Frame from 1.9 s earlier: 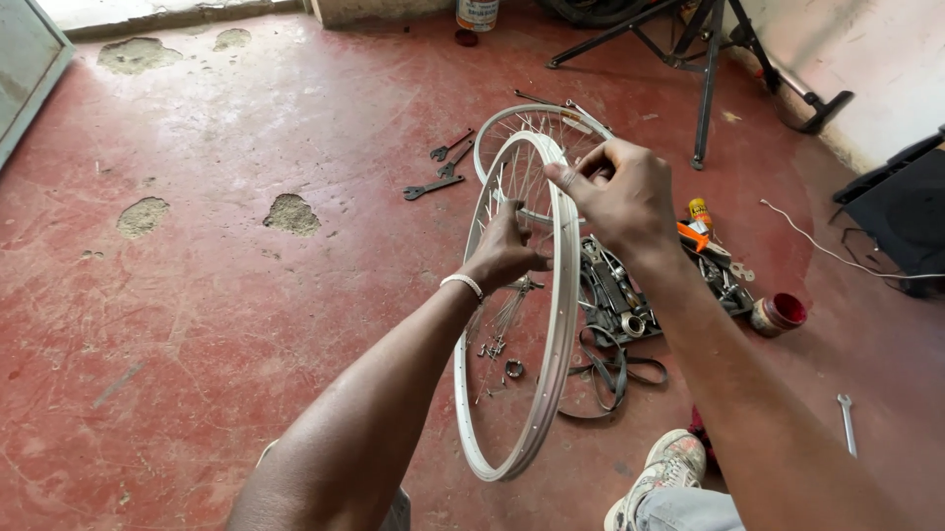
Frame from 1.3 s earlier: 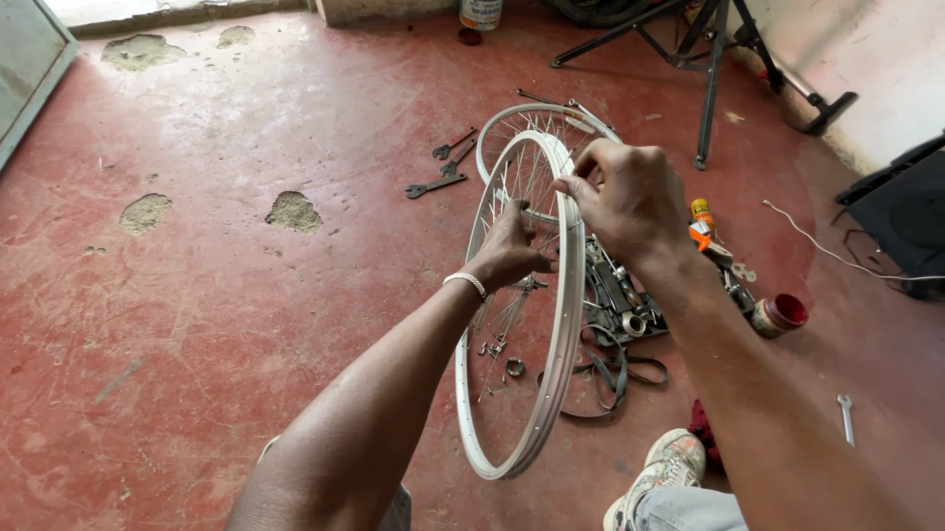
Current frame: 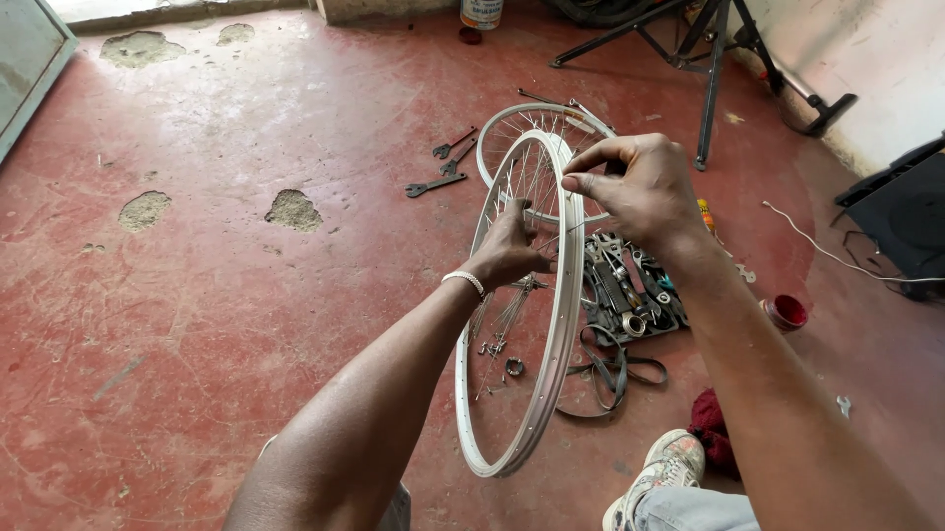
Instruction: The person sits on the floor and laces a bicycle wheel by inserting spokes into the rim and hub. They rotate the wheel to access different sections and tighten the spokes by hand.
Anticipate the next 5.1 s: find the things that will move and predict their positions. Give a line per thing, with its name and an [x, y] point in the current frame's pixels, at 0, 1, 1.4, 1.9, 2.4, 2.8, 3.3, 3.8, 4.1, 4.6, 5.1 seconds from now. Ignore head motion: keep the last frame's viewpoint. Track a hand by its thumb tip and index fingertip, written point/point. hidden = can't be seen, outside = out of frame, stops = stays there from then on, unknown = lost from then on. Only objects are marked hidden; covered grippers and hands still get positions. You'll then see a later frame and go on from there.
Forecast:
silver bicycle wheel with loose spokes: [520, 301] [520, 300] [520, 300] [519, 300] [519, 300] [520, 301] [524, 296] [503, 285] [505, 283] [511, 292] [518, 296]
left hand: [567, 269]/[534, 206] [564, 269]/[532, 205] [563, 269]/[531, 207] [559, 269]/[529, 207] [562, 269]/[530, 207] [564, 268]/[532, 205] [566, 260]/[549, 198] [567, 224]/[568, 189] [574, 211]/[574, 196] [580, 217]/[577, 204] [591, 223]/[575, 208]
right hand: [564, 184]/[564, 172] [572, 182]/[564, 170] [572, 179]/[572, 171] [570, 181]/[566, 173] [569, 177]/[576, 173] [571, 179]/[576, 169] [584, 160]/[582, 163] [572, 155]/[570, 160] [578, 154]/[581, 159] [567, 166]/[574, 165] [598, 125]/[587, 142]

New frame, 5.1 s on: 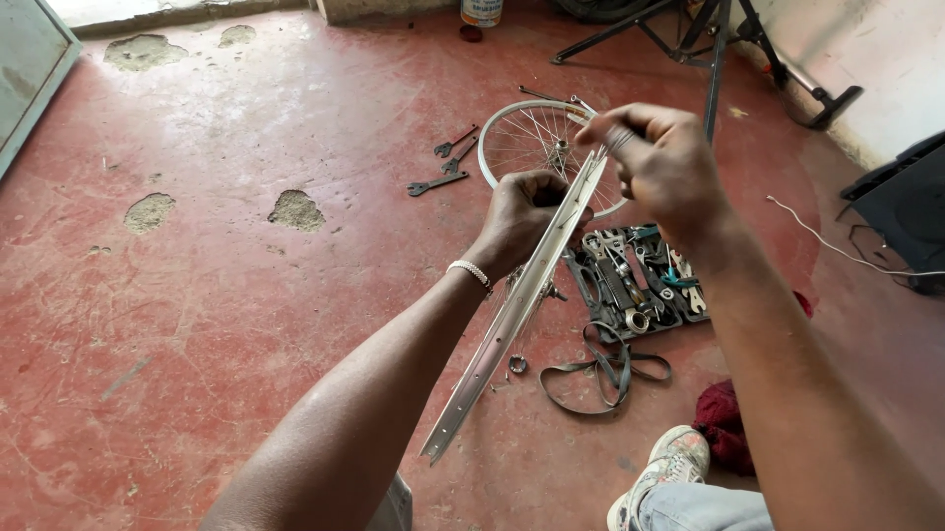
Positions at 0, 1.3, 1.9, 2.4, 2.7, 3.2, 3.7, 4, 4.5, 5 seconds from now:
silver bicycle wheel with loose spokes: [517, 292] [517, 286] [501, 286] [513, 277] stops
left hand: [589, 218]/[574, 204] [571, 224]/[542, 175] [575, 203]/[545, 173] [568, 203]/[541, 170] [562, 206]/[533, 172] [559, 201]/[535, 171] [560, 207]/[535, 173] [558, 204]/[534, 173] [553, 200]/[532, 175] [550, 222]/[530, 179]
right hand: [594, 118]/[583, 136] [554, 196]/[582, 224] [584, 159]/[580, 177] [537, 192]/[546, 163] [536, 191]/[545, 184] [537, 184]/[545, 170] [533, 188]/[555, 185] [531, 189]/[568, 176] [538, 185]/[545, 185] [524, 190]/[547, 195]

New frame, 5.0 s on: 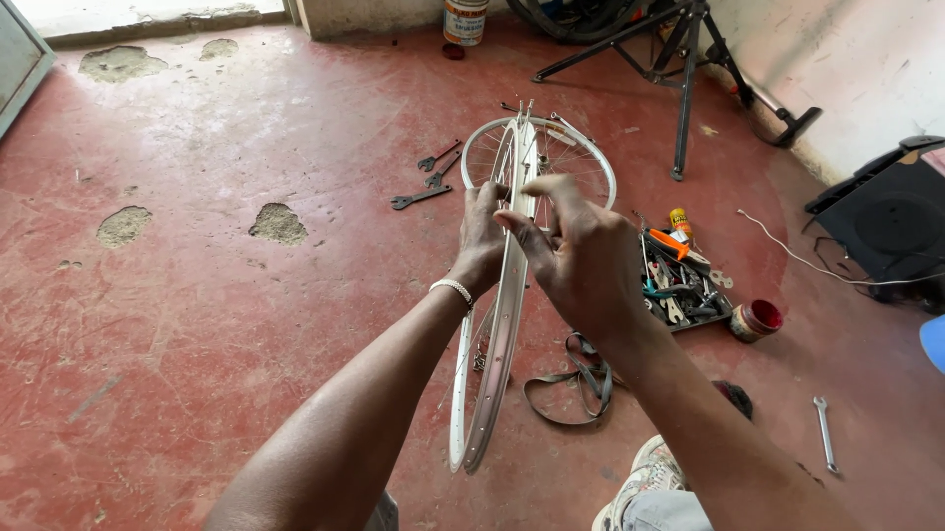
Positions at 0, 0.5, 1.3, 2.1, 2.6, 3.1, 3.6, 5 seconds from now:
silver bicycle wheel with loose spokes: [493, 292] [487, 300] [491, 304] [491, 306] [491, 307] [490, 309] [495, 308] [505, 307]
left hand: [532, 238]/[513, 196] [521, 246]/[503, 204] [517, 239]/[504, 209] [510, 244]/[504, 213] [516, 232]/[503, 217] [516, 250]/[503, 220] [534, 255]/[515, 214] [528, 290]/[531, 292]
right hand: [506, 209]/[529, 214] [510, 233]/[537, 227] [523, 224]/[535, 234] [516, 221]/[543, 239] [519, 222]/[541, 239] [574, 199]/[561, 207] [519, 187]/[524, 197] [545, 200]/[548, 198]

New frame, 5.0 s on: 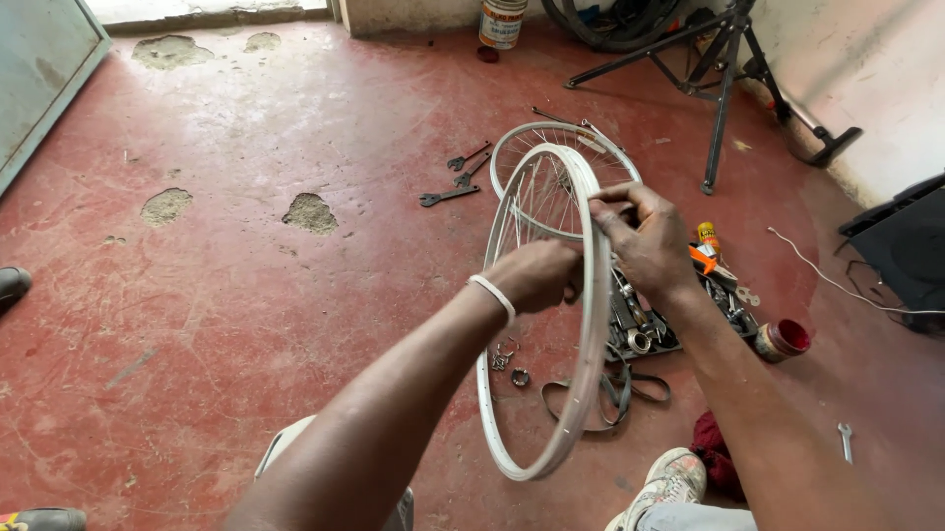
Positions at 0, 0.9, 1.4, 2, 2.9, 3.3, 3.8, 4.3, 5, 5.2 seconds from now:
silver bicycle wheel with loose spokes: [542, 307] [541, 316] [541, 306] [507, 234] [508, 235] [508, 235] [513, 243] stops
left hand: [565, 292]/[568, 294] [569, 283]/[503, 247] [580, 272]/[519, 215] [551, 226]/[503, 193] [549, 225]/[500, 206] [548, 231]/[500, 212] [552, 230]/[503, 214] [551, 236]/[503, 218] stops
right hand: [593, 202]/[596, 200] [584, 235]/[574, 225] [579, 253]/[573, 222] [606, 218]/[618, 260] [626, 205]/[643, 237] [630, 228]/[641, 244] [624, 223]/[637, 232] [626, 212]/[646, 253] [631, 225]/[642, 239] [627, 215]/[644, 237]

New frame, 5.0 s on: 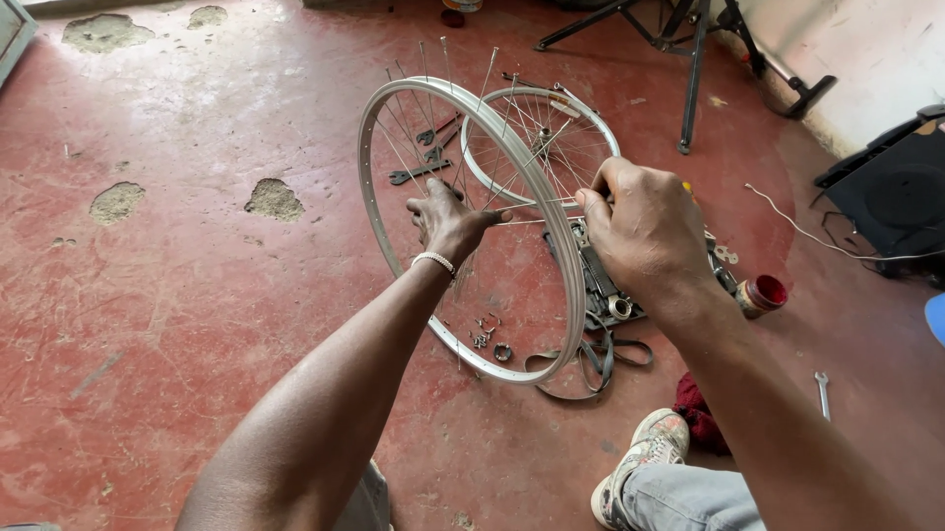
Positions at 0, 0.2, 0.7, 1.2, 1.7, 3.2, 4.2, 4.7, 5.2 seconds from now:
left hand: [511, 214]/[460, 198] [509, 214]/[457, 199] [506, 217]/[456, 199] [508, 217]/[460, 201] [517, 237]/[471, 206] [514, 241]/[473, 209] [511, 246]/[472, 212] [511, 246]/[472, 212] [512, 256]/[475, 219]
right hand: [585, 196]/[597, 210] [579, 185]/[599, 207] [575, 189]/[596, 222] [621, 161]/[614, 171] [596, 165]/[599, 201] [589, 180]/[591, 218] [588, 194]/[598, 212] [608, 164]/[612, 187] [577, 150]/[587, 203]

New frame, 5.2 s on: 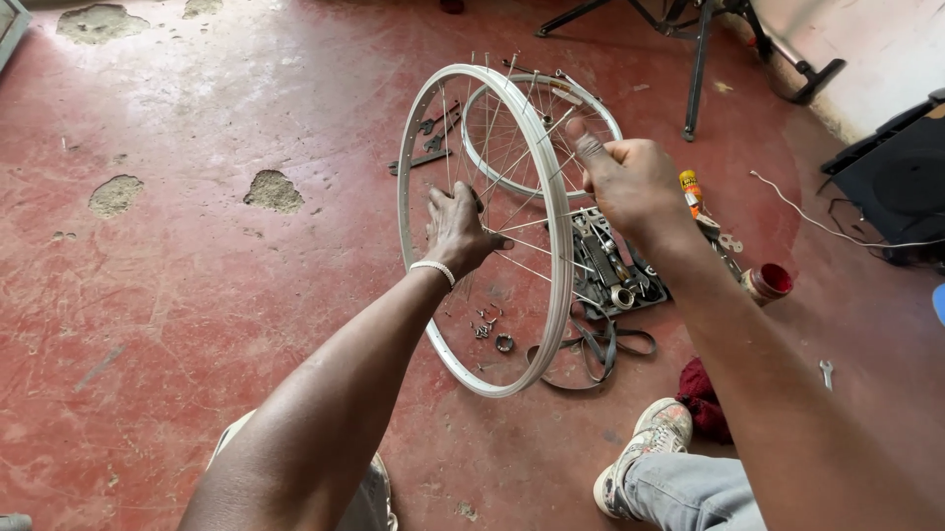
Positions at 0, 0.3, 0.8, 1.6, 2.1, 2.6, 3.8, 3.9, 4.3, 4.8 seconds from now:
silver bicycle wheel with loose spokes: [484, 230] [488, 233] [482, 251] [479, 264] [475, 252] stops
left hand: [512, 246]/[474, 209] [508, 253]/[472, 217] [517, 268]/[492, 200] [553, 272]/[533, 237] [521, 219]/[507, 216] [515, 218]/[506, 212] stops
right hand: [576, 137]/[586, 191] [572, 159]/[586, 205] [548, 154]/[561, 202] [530, 164]/[551, 211] [544, 159]/[565, 203] [558, 147]/[578, 193] [572, 161]/[583, 172] [569, 170]/[576, 163] [559, 175]/[564, 159] [553, 176]/[572, 159]

